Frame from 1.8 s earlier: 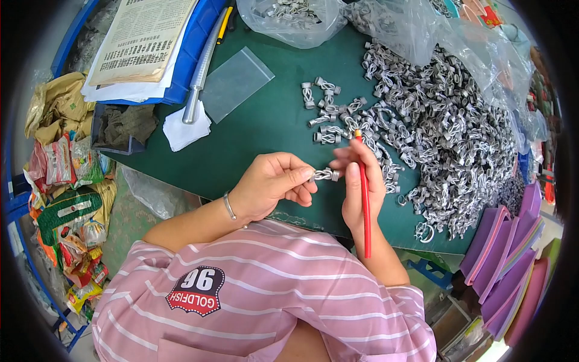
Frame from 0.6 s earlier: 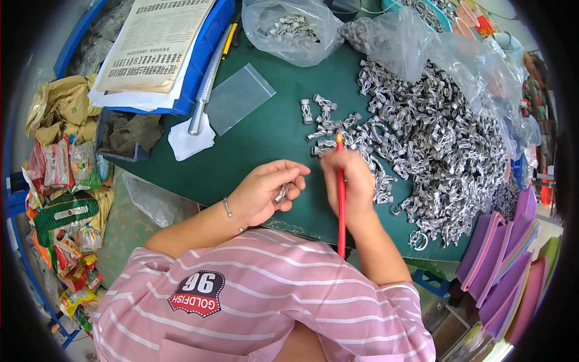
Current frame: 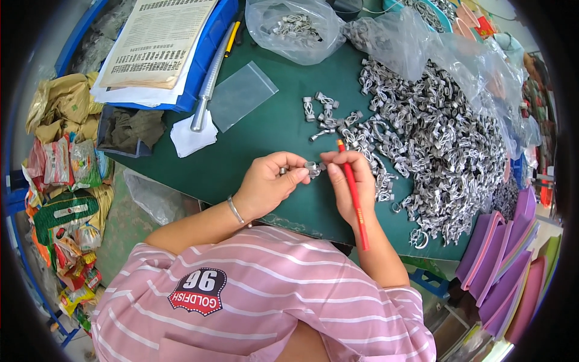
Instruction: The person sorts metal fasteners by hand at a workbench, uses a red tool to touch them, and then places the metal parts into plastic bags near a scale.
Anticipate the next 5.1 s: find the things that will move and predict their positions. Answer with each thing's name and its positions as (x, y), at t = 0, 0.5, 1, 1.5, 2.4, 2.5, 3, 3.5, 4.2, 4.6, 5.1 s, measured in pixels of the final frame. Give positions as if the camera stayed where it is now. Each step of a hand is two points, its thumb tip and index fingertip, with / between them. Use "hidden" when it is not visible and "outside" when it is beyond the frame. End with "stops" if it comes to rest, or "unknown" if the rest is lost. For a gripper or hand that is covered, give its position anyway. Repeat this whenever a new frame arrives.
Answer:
red pencil: (353, 195) (362, 203) (359, 212) (354, 202) (338, 175) (321, 166) (357, 199) (360, 199) (342, 150) (346, 189) (357, 206)
silver metal fastener: (314, 168) (324, 189) (312, 188) (275, 174) (267, 184) (270, 182) (283, 174) (284, 179) hidden hidden hidden
silver metal fastener: (331, 141) (331, 141) (331, 141) (312, 172) hidden hidden hidden hidden hidden hidden hidden
silver metal fastener: (321, 134) (321, 134) (321, 134) (321, 134) (321, 134) (320, 140) (313, 174) (316, 181) hidden hidden hidden
silver metal fastener: hidden hidden hidden hidden hidden hidden hidden hidden hidden (314, 159) (313, 181)
left hand: (303, 170)/(307, 167) (315, 193)/(321, 181) (299, 178)/(312, 174) (297, 180)/(298, 169) (281, 161)/(290, 157) (286, 163)/(292, 161) (307, 180)/(309, 170) (309, 190)/(309, 171) (190, 194)/(195, 196) (171, 206)/(174, 202) (291, 197)/(295, 165)
right hand: (332, 166)/(336, 161) (335, 193)/(343, 184) (325, 193)/(348, 184) (326, 173)/(339, 171) (327, 147)/(330, 142) (321, 144)/(318, 137) (326, 180)/(340, 172) (326, 186)/(344, 176) (327, 129)/(338, 120) (321, 157)/(334, 159) (322, 188)/(340, 181)

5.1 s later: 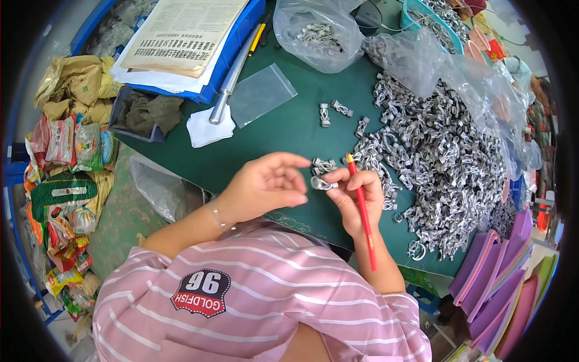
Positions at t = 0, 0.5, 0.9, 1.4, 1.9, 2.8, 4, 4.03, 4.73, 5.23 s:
red pencil: (363, 211) (354, 224) (344, 199) (363, 207) (366, 215) (359, 204) (357, 189) (356, 191) (365, 197) (362, 163)
silver metal fastener: (323, 184) (314, 187) (279, 165) (296, 187) (298, 181) (290, 182) hidden hidden hidden hidden
silver metal fastener: (326, 165) (326, 165) (328, 165) (328, 188) (330, 189) hidden hidden hidden hidden hidden
silver metal fastener: (321, 168) (321, 168) (321, 168) (321, 168) (321, 168) (320, 184) hidden hidden hidden hidden
silver metal fastener: (325, 115) (325, 115) (325, 115) (325, 115) (325, 115) (325, 115) (318, 165) (320, 169) (314, 177) hidden
silver metal fastener: (342, 109) (342, 109) (342, 109) (342, 109) (342, 109) (342, 109) (342, 109) (342, 109) (342, 109) (335, 131)
left hand: (301, 196)/(307, 166) (310, 172)/(324, 173) (298, 164)/(294, 161) (318, 197)/(323, 186) (315, 184)/(323, 178) (315, 190)/(320, 177) (314, 171)/(319, 159) (316, 174)/(320, 162) (308, 170)/(320, 165) (308, 168)/(311, 166)
right hand: (330, 191)/(349, 185) (327, 197)/(341, 201) (334, 172)/(343, 169) (333, 190)/(348, 185) (331, 199)/(357, 192) (328, 189)/(341, 182) (326, 171)/(336, 169) (326, 173)/(337, 171) (336, 170)/(352, 166) (345, 135)/(357, 132)

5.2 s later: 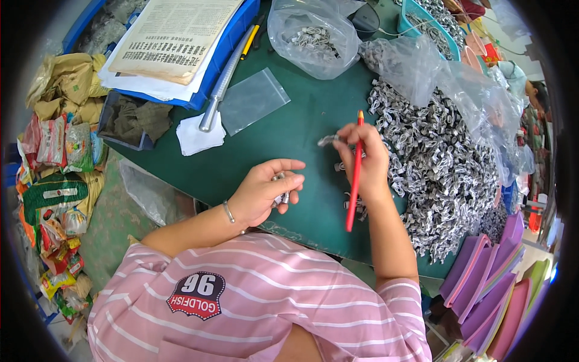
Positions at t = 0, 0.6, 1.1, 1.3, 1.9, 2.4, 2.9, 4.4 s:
red pencil: (356, 172) (363, 224) (351, 250) (349, 200) (362, 221) (367, 239) (367, 236) (424, 241)
silver metal fastener: (329, 139) (325, 201) (296, 216) hidden hidden hidden hidden hidden
silver metal fastener: hidden (347, 166) (347, 166) (341, 166) (317, 199) (337, 210) (341, 205) hidden
left hand: (301, 177)/(303, 175) (316, 206)/(319, 194) (295, 200)/(304, 203) (209, 222)/(216, 223) (202, 221)/(202, 224) (321, 211)/(332, 197) (324, 211)/(332, 197) (357, 165)/(368, 141)
right hand: (338, 143)/(352, 141) (335, 204)/(350, 201) (323, 221)/(342, 225) (344, 174)/(352, 174) (335, 195)/(345, 193) (338, 218)/(362, 209) (337, 214)/(363, 209) (423, 212)/(427, 212)

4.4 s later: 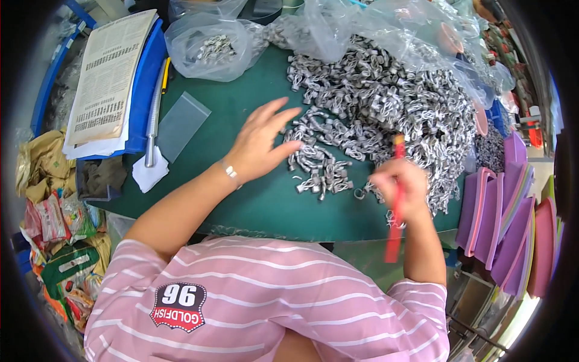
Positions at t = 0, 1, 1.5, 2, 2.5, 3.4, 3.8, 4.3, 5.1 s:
red pencil: (396, 199) (310, 192) (325, 198) (311, 199) (394, 51) (330, 197) (326, 203) (335, 212) (324, 213)
bunch of silver metal fasteners: (306, 131) (306, 131) (306, 131) (306, 131) (258, 170) (257, 148) (253, 153) stops
silver metal fastener: hidden (287, 169) (287, 189) (287, 182) (398, 20) hidden hidden hidden hidden
left hand: (295, 146)/(297, 118) (282, 184)/(281, 167) (281, 192)/(282, 180) (274, 188)/(272, 177) (259, 196)/(260, 174) (275, 183)/(278, 175) (291, 195)/(291, 179) (290, 203)/(288, 189) (288, 205)/(289, 189)
right hand: (384, 168)/(389, 167) (298, 176)/(312, 179) (298, 184)/(314, 175) (283, 191)/(310, 180) (392, 20)/(416, 30) (322, 189)/(335, 184) (306, 189)/(328, 190) (308, 194)/(323, 190) (302, 202)/(325, 193)

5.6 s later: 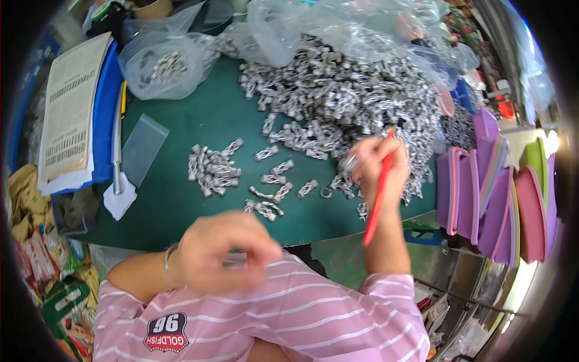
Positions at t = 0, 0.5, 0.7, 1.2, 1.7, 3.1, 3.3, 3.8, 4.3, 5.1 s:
red pencil: (379, 187) (473, 136) (343, 210) (315, 200) (308, 215) (312, 201) (299, 200) (306, 219) (304, 224) (281, 210)
silver metal fastener: (308, 188) (308, 188) (308, 188) (302, 177) (272, 201) (233, 196) (238, 198) (243, 203) (238, 201) hidden
silver metal fastener: (283, 191) (283, 191) (283, 191) (283, 191) (283, 191) (283, 191) (284, 193) (270, 205) (270, 203) (216, 210)
left hand: (259, 276)/(270, 257) outside outside outside (263, 206)/(266, 193) (251, 191)/(246, 194) (259, 200)/(255, 197) (263, 213)/(261, 201) (260, 212)/(261, 196) (227, 185)/(235, 179)
right hand: (366, 148)/(382, 154) (458, 106)/(456, 108) (334, 197)/(344, 192) (308, 185)/(316, 186) (284, 191)/(293, 189) (303, 180)/(313, 181) (292, 193)/(305, 188) (286, 205)/(304, 201) (280, 212)/(305, 203) (276, 199)/(287, 196)

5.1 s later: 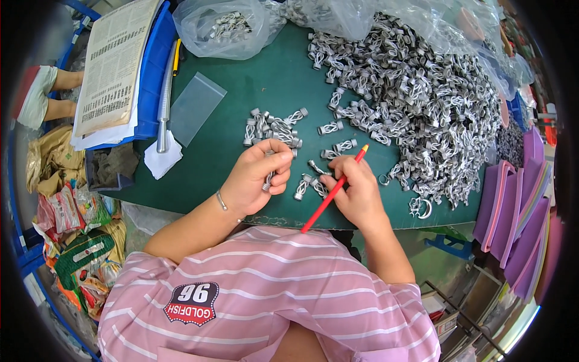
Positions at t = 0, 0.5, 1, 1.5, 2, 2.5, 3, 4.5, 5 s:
red pencil: (335, 189) (338, 201) (348, 200) (337, 185) (353, 201) (341, 208) (334, 167) (341, 165) (352, 196)
silver metal fastener: (269, 180) (288, 174) (289, 191) hidden hidden hidden hidden hidden hidden
silver metal fastener: (327, 184) (316, 174) (321, 177) (285, 167) (288, 179) hidden hidden hidden hidden
silver metal fastener: (318, 168) (321, 168) (325, 168) (328, 167) (320, 179) (312, 183) hidden hidden hidden
silver metal fastener: (345, 146) (345, 146) (345, 146) (345, 146) (345, 146) (345, 146) hidden (335, 144) (319, 175)
left hand: (285, 155)/(292, 150) (311, 178)/(311, 170) (303, 168)/(317, 167) (305, 173)/(306, 165) (311, 187)/(310, 173) (309, 176)/(316, 171) (303, 171)/(305, 165) (293, 160)/(299, 160) (313, 183)/(314, 174)
right hand: (331, 177)/(344, 176) (323, 181)/(341, 184) (328, 181)/(354, 183) (328, 175)/(343, 175) (332, 181)/(350, 179) (324, 191)/(349, 192) (325, 155)/(337, 155) (337, 154)/(345, 147) (330, 178)/(349, 176)

